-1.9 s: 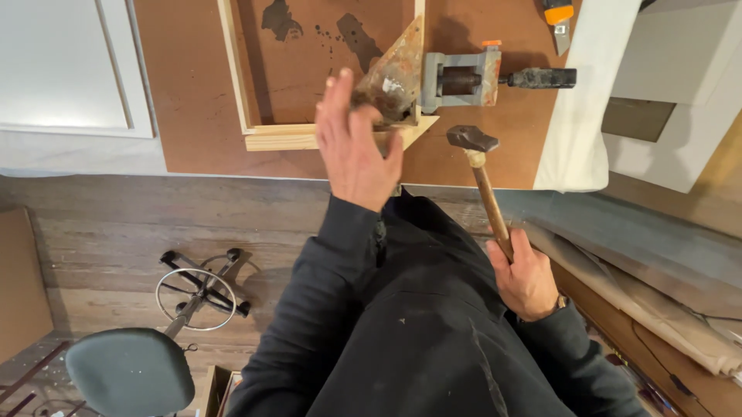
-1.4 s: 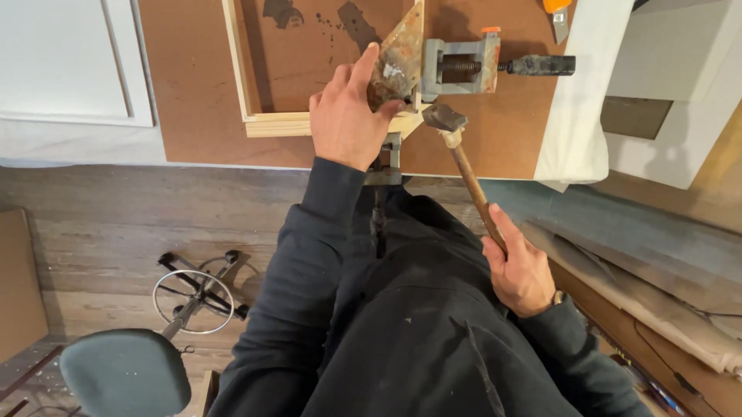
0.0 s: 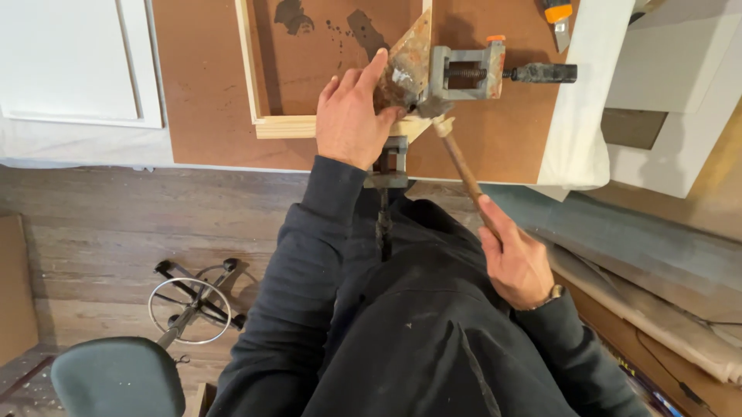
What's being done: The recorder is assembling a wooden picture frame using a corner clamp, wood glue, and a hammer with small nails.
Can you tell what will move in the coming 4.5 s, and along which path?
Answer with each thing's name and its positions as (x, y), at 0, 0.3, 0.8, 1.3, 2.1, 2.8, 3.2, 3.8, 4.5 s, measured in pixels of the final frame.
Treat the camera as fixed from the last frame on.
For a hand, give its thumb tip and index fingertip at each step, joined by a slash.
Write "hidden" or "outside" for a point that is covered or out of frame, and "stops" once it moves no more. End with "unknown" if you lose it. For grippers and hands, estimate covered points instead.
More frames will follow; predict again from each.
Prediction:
wooden-handled hammer: (458, 162) (455, 164) (454, 168) (581, 132) (610, 5) (581, 43) stops
wooden picture frame: (336, 46) (336, 46) (336, 46) (336, 46) (336, 46) (357, 36) (385, 35) (388, 34) (368, 36)
metal corner clamp: (431, 100) (431, 100) (431, 100) (431, 100) (431, 100) (379, 153) (367, 145) (374, 142) (373, 140)
paint-stained triangular block: (405, 72) (398, 72) (401, 75) (398, 76) (391, 85) (372, 117) (373, 110) (382, 102) (376, 97)
mitered wooden spacer strip: (313, 130) (313, 130) (313, 130) (313, 130) (313, 130) (307, 125) (310, 87) (314, 84) (305, 94)
left hand: (396, 111)/(376, 45) (395, 112)/(374, 49) (396, 111)/(377, 47) (395, 116)/(377, 51) (354, 212)/(358, 202) (316, 224)/(304, 218) (279, 188)/(266, 175) (275, 192)/(276, 176) (299, 215)/(296, 205)
right hand: (482, 228)/(486, 197) (480, 229)/(485, 198) (479, 227)/(484, 200) (552, 208)/(587, 181) (580, 66)/(601, 37) (481, 189)/(492, 169) (437, 215)/(448, 203) (443, 198)/(461, 202) (389, 202)/(399, 163)

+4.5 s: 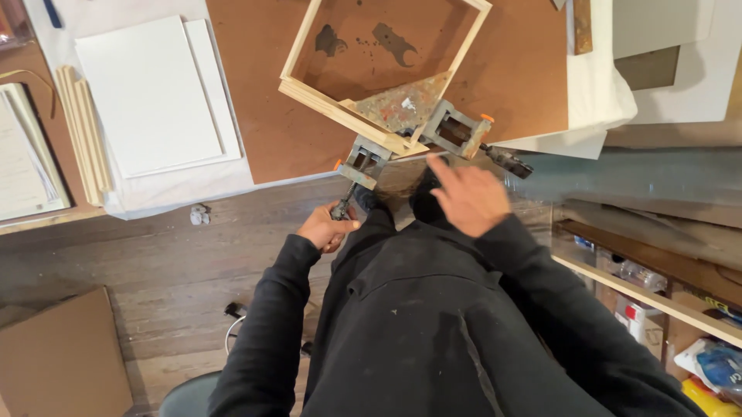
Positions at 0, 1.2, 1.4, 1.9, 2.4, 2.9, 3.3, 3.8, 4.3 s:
left hand: (357, 225)/(352, 218) (340, 213)/(324, 210) (348, 224)/(343, 218) (327, 229)/(310, 219) (314, 221)/(324, 227) (305, 213)/(324, 232) (310, 213)/(318, 224) (322, 202)/(304, 195) (381, 162)/(348, 131)
right hand: (437, 190)/(439, 153) (478, 183)/(497, 186) (485, 177)/(503, 168) (514, 162)/(490, 183) (508, 172)/(501, 175) (514, 166)/(507, 175) (517, 164)/(509, 178) (494, 166)/(511, 147) (424, 146)/(449, 102)

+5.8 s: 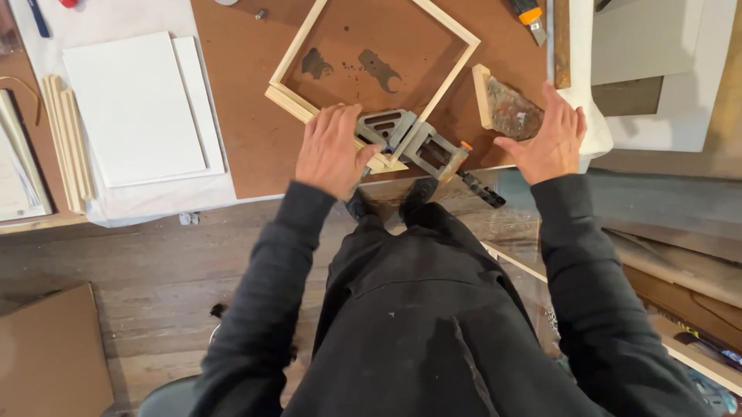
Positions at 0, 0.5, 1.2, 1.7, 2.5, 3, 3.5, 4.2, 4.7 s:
wooden picture frame: (374, 66) (372, 46) (569, 29) (554, 87) (536, 337) (528, 317) (520, 298) (481, 168) (496, 154)
left hand: (373, 147)/(350, 107) (373, 142)/(363, 110) (404, 25)/outside (472, 115)/(486, 88) outside unknown
right hand: (500, 142)/(552, 84) (521, 157)/(562, 122) (734, 84)/outside (535, 74)/outside unknown

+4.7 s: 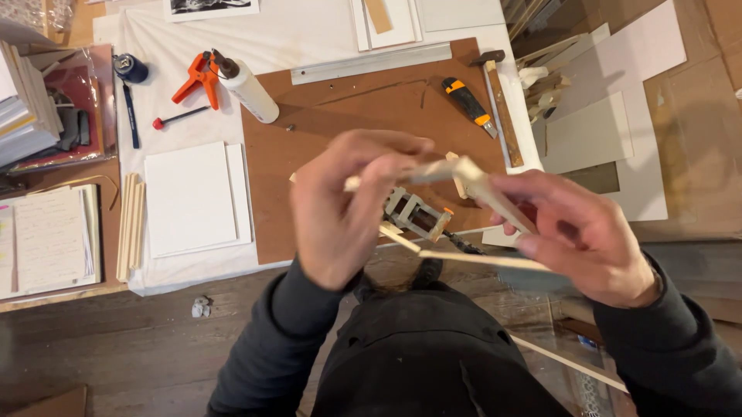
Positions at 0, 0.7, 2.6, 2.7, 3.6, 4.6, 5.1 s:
wooden picture frame: (458, 208) (443, 165) hidden hidden (304, 171) (383, 166) (394, 171)
black and orange utility knife: (468, 104) (468, 104) (441, 257) (438, 258) (438, 268) (445, 320) (444, 321)
left hand: (407, 175)/(416, 177) (462, 244)/(447, 208) unknown
right hand: (522, 246)/(496, 189) (501, 210)/(448, 120) (416, 245)/(429, 241) (413, 245)/(425, 240) (421, 256)/(429, 249) (423, 315)/(436, 312) (421, 317)/(434, 314)

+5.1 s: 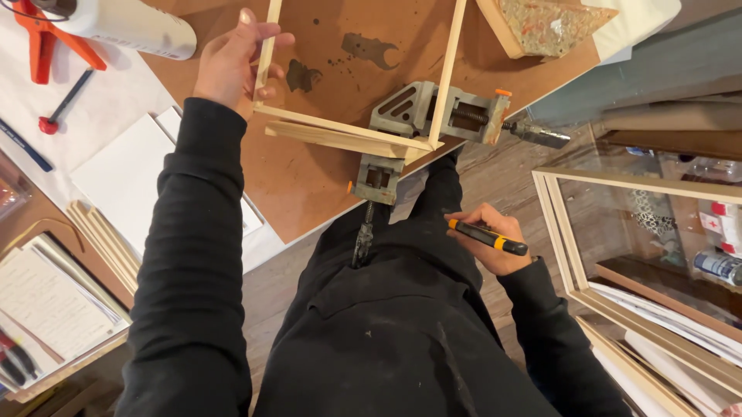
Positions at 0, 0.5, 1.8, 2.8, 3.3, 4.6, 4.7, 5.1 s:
wooden picture frame: (359, 52) (357, 42) (344, 49) (344, 49) (344, 49) (348, 47) stops
paint-stained triangular block: (543, 27) (543, 27) (543, 27) (543, 27) (504, 22) (381, 85) (380, 93) (380, 111)
black and orange utility knife: (486, 237) (510, 197) (259, 186) (243, 162) stops
left hand: (239, 13)/(272, 30) (279, 52)/(254, 33) (211, 235)/(226, 244) (326, 159)/(339, 124) (327, 151)/(334, 132) (274, 135)/(294, 109) (275, 128)/(291, 109) (277, 127)/(294, 119)
right hand: (454, 232)/(469, 226) (470, 209)/(480, 204) (288, 219)/(298, 185) (472, 157)/(473, 140) (487, 68)/(490, 34) (412, 112)/(395, 46) (410, 121)/(390, 56) (414, 131)/(384, 76)

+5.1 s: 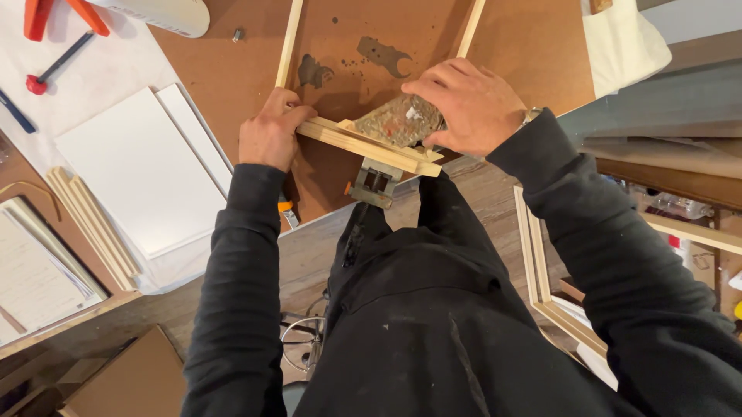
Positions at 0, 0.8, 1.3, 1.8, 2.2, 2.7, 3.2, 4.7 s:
wooden picture frame: (376, 52) (373, 56) (373, 55) (378, 56) (378, 56) (378, 56) (373, 57) (340, 67)
metal corner clamp: (400, 160) (400, 160) (400, 160) (400, 160) (432, 146) (426, 147) (423, 144) (428, 122)
paint-stained triangular block: (400, 120) (409, 112) (422, 110) (424, 108) (421, 109) (410, 110) (413, 105) (403, 88)
mitered wooden spacer strip: (365, 148) (369, 150) (330, 133) (330, 133) (330, 133) (330, 133) (383, 147) (393, 139)
left hand: (291, 121)/(309, 114) (354, 127)/(351, 91) (409, 144)/(402, 82) (413, 139)/(404, 90) (417, 136)/(402, 88) (394, 159)/(397, 83) (395, 159)/(400, 78) (413, 146)/(372, 73)
right hand: (430, 144)/(409, 87) (470, 61)/(493, 36) (455, 54)/(481, 10) (487, 80)/(505, 56) (514, 166)/(542, 133) (444, 185)/(457, 158) (372, 238)/(370, 217) (408, 231)/(405, 227)

